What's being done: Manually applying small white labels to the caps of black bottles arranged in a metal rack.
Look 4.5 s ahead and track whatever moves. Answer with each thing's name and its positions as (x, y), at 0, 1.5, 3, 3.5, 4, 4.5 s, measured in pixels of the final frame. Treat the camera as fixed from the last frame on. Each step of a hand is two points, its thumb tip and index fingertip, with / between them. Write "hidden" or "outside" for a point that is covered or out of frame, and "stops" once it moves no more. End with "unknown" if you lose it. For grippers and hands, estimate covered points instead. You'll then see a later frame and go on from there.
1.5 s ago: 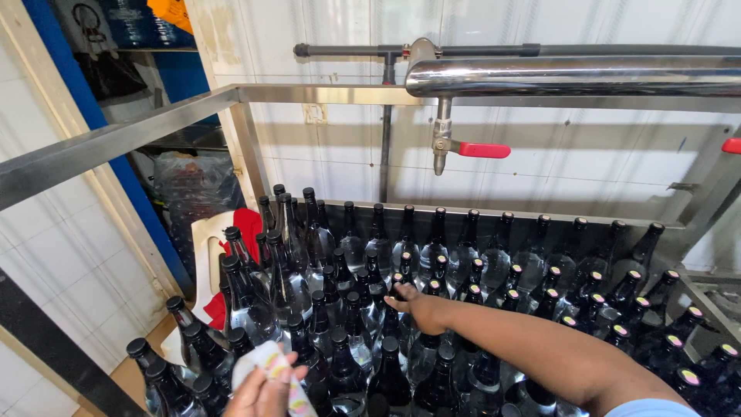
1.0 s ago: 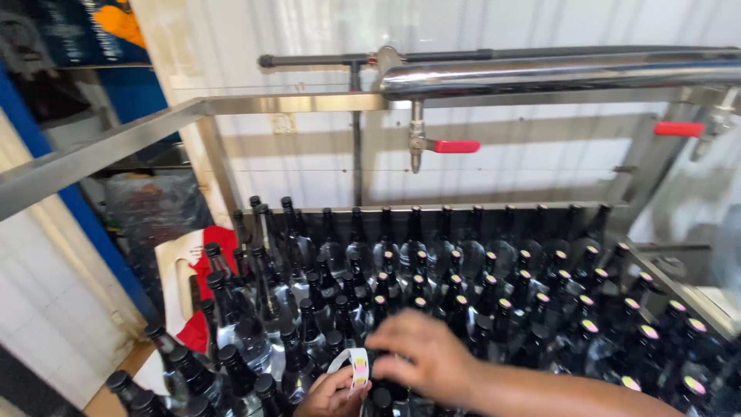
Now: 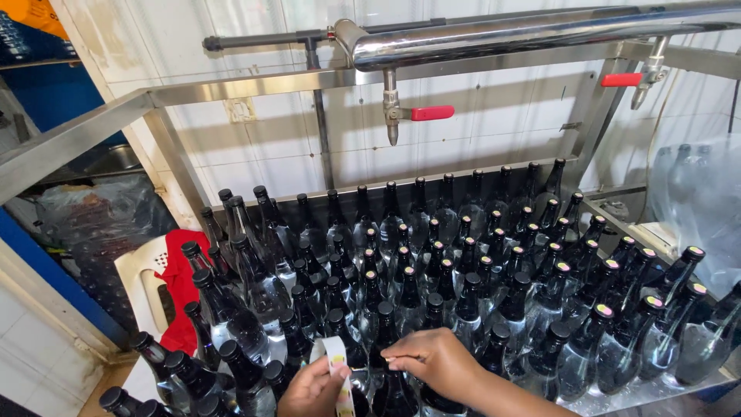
white strip of round labels: (337, 361) (357, 350) (384, 375) (373, 369) (382, 366) (404, 376)
small round label: hidden hidden hidden (418, 303) (432, 293) (434, 299)
left hand: (349, 368)/(340, 358) (362, 358)/(360, 349) (383, 367)/(380, 364) (381, 375)/(380, 364) (389, 374)/(391, 361) (409, 382)/(405, 371)
right hand: (390, 367)/(383, 352) (383, 313)/(376, 314) (377, 368)/(371, 349) (422, 305)/(416, 303) (470, 324)/(429, 297) (420, 363)/(411, 340)

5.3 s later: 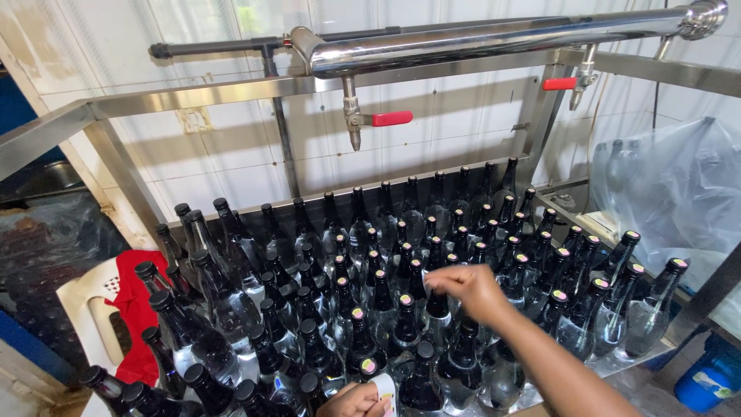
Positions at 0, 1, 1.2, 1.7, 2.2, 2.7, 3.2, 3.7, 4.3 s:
white strip of round labels: (384, 392) (388, 391) (391, 389) (403, 381) (441, 364) (456, 366) (458, 365) (444, 367) (440, 364)
left hand: (389, 400)/(389, 389) (394, 400)/(393, 383) (396, 406)/(391, 373) (403, 386)/(396, 370) (436, 378)/(433, 357) (447, 369)/(449, 367) (449, 364)/(456, 362) (451, 371)/(441, 358) (447, 369)/(439, 354)
right hand: (430, 284)/(426, 284) (449, 283)/(436, 269) (458, 293)/(436, 274) (423, 377)/(414, 349) (449, 355)/(440, 350) (462, 343)/(455, 351) (469, 343)/(462, 349) (510, 278)/(480, 258) (522, 300)/(477, 277)

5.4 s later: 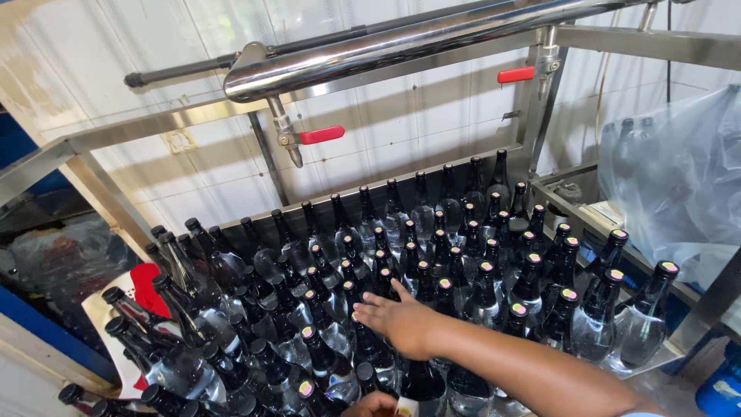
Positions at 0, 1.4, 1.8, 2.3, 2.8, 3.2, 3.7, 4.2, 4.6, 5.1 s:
white strip of round labels: (406, 408) (356, 410) (354, 404) (400, 407) (400, 402) (405, 403) (406, 397) (407, 396) (432, 382) (460, 374)
left hand: (390, 409)/(391, 394) outside/(356, 409) (357, 414)/(354, 404) (396, 408)/(407, 397) outside/(404, 411) (410, 416)/outside (412, 410)/(411, 408) (414, 408)/(412, 407) (419, 402)/(425, 380) (451, 392)/(452, 374)
right hand: (405, 333)/(355, 316) (374, 379)/(356, 366) (385, 384)/(361, 369) (409, 394)/(396, 394) (422, 336)/(411, 339) (420, 343)/(412, 335) (413, 355)/(405, 339) (428, 376)/(410, 339) (445, 383)/(433, 372) (482, 365)/(470, 370)

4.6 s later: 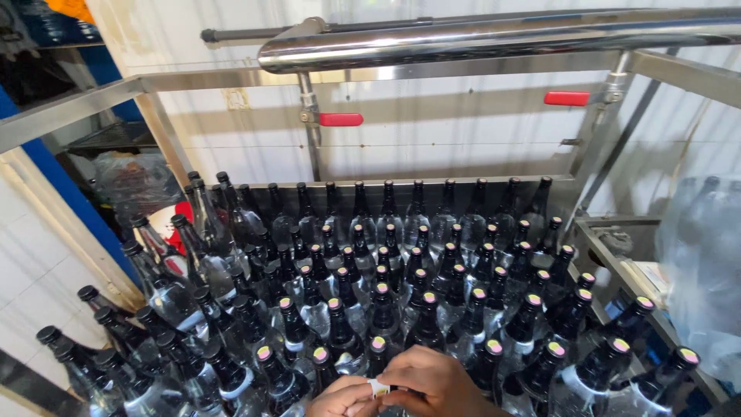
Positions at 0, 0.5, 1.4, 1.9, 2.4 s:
white strip of round labels: (379, 389) (406, 391) (394, 381) (374, 376) (352, 371)
left hand: (366, 404)/(379, 385) (399, 406)/(405, 388) (400, 404)/(397, 398) unknown
right hand: (383, 394)/(375, 379) (421, 389)/(411, 390) (434, 346)/(439, 362) (423, 359)/(416, 346) (375, 407)/(368, 351)

